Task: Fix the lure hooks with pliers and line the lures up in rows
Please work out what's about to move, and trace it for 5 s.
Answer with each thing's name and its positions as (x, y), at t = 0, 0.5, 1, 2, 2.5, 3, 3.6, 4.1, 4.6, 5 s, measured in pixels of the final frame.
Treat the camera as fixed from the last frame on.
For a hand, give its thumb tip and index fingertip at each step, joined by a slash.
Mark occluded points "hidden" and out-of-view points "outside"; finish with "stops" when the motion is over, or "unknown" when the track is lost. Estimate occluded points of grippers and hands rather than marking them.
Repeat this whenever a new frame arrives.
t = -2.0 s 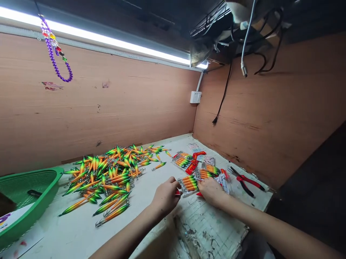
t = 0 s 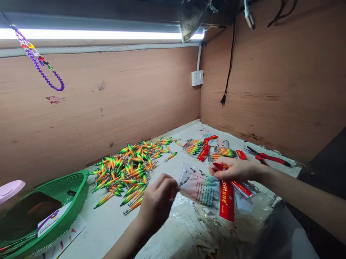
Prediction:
clear lure packet with red header: (243, 191) (192, 149) (168, 129) (246, 155) (262, 176) (240, 215) (216, 185) (153, 149) (214, 141) (215, 144)
clear lure packet with red header: (207, 192) (169, 141) (154, 119) (246, 150) (267, 175) (247, 179) (215, 186) (149, 150) (213, 141) (215, 142)
clear lure packet with red header: (196, 150) (196, 150) (196, 150) (198, 147) (196, 158) (200, 183) (187, 182) (152, 151) (134, 136) hidden
clear lure packet with red header: (196, 145) (196, 145) (196, 145) (196, 145) (196, 145) (196, 145) (196, 145) (196, 145) (196, 145) (205, 146)
left hand: (173, 184)/(175, 191) (149, 173)/(149, 177) (141, 194)/(141, 204) (205, 159)/(204, 158) (192, 149)/(183, 149) (198, 172)/(187, 178) (182, 185)/(176, 167) unknown

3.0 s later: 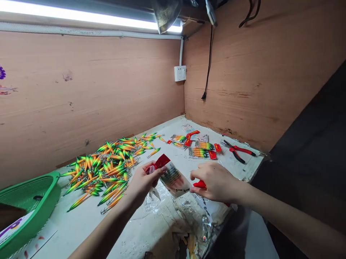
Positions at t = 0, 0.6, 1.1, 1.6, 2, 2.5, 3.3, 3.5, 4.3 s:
clear lure packet with red header: (208, 201) (186, 177) (134, 146) (194, 136) (195, 138) (196, 140) (189, 167) (185, 172) (176, 180)
clear lure packet with red header: (211, 171) (186, 177) (134, 146) (194, 136) (195, 138) (196, 140) (189, 167) (185, 172) (176, 180)
clear lure packet with red header: (172, 176) (159, 176) (129, 149) (111, 133) hidden hidden (151, 174) (140, 187) (124, 194)
clear lure packet with red header: (180, 142) (180, 142) (180, 142) (180, 142) (187, 141) (182, 140) (163, 153) (156, 166) (137, 154)
clear lure packet with red header: (181, 138) (181, 138) (181, 138) (181, 138) (179, 137) (177, 136) (164, 180) (148, 186) (148, 186)
left hand: (170, 167)/(162, 172) (156, 179)/(154, 163) unknown
right hand: (192, 188)/(195, 183) (179, 160)/(181, 168) (129, 136)/(132, 134) (187, 128)/(188, 125) (192, 132)/(193, 129) (195, 133)/(196, 131) (178, 156)/(180, 152) (176, 160)/(178, 156) (163, 167)/(164, 161)

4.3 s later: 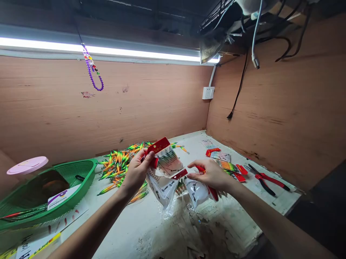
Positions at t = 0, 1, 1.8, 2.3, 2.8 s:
clear lure packet with red header: (198, 192) (190, 187) (181, 144) (239, 176) (263, 180)
clear lure packet with red header: (198, 192) (190, 187) (181, 144) (239, 176) (263, 180)
clear lure packet with red header: (161, 189) (156, 196) (106, 167) (105, 148) (135, 141)
clear lure packet with red header: (167, 158) (167, 162) (119, 149) (115, 145) (135, 128)
left hand: (158, 152)/(154, 157) (154, 158)/(151, 156) (120, 145)/(114, 148) (114, 131)/(110, 133) (135, 128)/(135, 125)
right hand: (188, 176)/(187, 170) (187, 171)/(181, 171) (181, 128)/(183, 133) (246, 163)/(242, 165) (265, 170)/(268, 169)

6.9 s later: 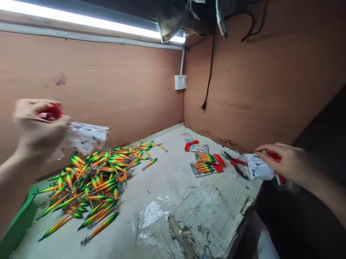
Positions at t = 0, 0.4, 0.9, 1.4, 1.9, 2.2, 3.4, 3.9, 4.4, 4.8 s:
clear lure packet with red header: (261, 167) (239, 180) (237, 176) (224, 196) (209, 215) (200, 214) (159, 144) (142, 120) (216, 169) (222, 165)
clear lure packet with red header: (261, 167) (239, 180) (237, 176) (224, 196) (209, 215) (200, 214) hidden hidden hidden hidden
clear lure packet with red header: hidden (190, 175) (201, 176) (159, 222) outside (113, 220) (66, 221) hidden hidden hidden
clear lure packet with red header: (205, 168) (211, 168) (216, 162) (197, 186) (173, 208) (166, 212) (139, 140) (129, 115) hidden hidden
clear lure packet with red header: (209, 158) (209, 158) (209, 158) (209, 158) (209, 158) (209, 158) hidden hidden (202, 167) (204, 165)
right hand: (255, 153)/(255, 155) (232, 167)/(229, 170) (230, 161)/(225, 149) (213, 169)/(211, 176) (190, 187)/(204, 189) (180, 195)/(197, 190) (145, 139)/(149, 138) (138, 114)/(142, 111) (198, 153)/(198, 149) (207, 157)/(208, 153)

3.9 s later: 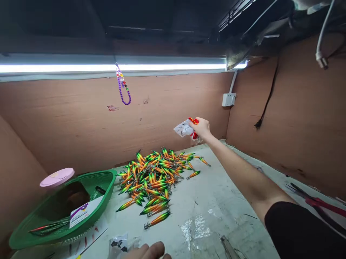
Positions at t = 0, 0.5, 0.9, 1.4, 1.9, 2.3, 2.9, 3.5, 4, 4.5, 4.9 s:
clear lure packet with red header: (192, 132) (282, 203) (291, 200) (296, 206) (310, 208) (314, 210) (258, 183) (192, 138) (337, 191) outside outside
clear lure packet with red header: hidden hidden hidden hidden (209, 227) (210, 229) (222, 243) (169, 237) (241, 194) (241, 182) (240, 226)
clear lure packet with red header: hidden (259, 193) (263, 193) (274, 198) (287, 230) (295, 240) (237, 183) (180, 132) (315, 166) hidden hidden
clear lure packet with red header: (248, 169) (248, 169) (248, 169) (248, 169) (248, 169) (248, 169) hidden hidden (248, 168) (237, 164) (235, 198)
right hand: (190, 127)/(193, 124) (252, 176)/(251, 171) (265, 183)/(265, 179) (295, 199)/(283, 196) (313, 237)/(301, 215) (322, 241)/(311, 219) (261, 177)/(261, 179) (188, 130)/(190, 126) outside outside (274, 220)/(278, 224)

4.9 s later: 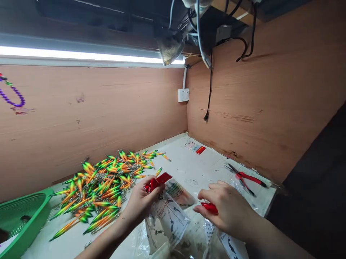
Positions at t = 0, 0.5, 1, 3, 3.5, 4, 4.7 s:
clear lure packet with red header: (230, 241) (192, 252) outside hidden hidden hidden outside
clear lure packet with red header: (168, 219) outside outside (163, 158) (184, 151) (165, 181) outside
clear lure packet with red header: (176, 191) (154, 220) (136, 233) hidden hidden hidden hidden
clear lure packet with red header: (195, 147) (195, 147) (195, 147) (195, 147) (193, 145) (182, 173) (144, 245)
left hand: (165, 184)/(161, 189) (135, 213)/(131, 227) (114, 232)/(112, 246) (173, 149)/(171, 146) (204, 150)/(201, 147) (174, 152)/(168, 155) outside/(116, 248)
right hand: (198, 204)/(203, 205) (190, 225)/(190, 234) (166, 228)/(167, 233) unknown

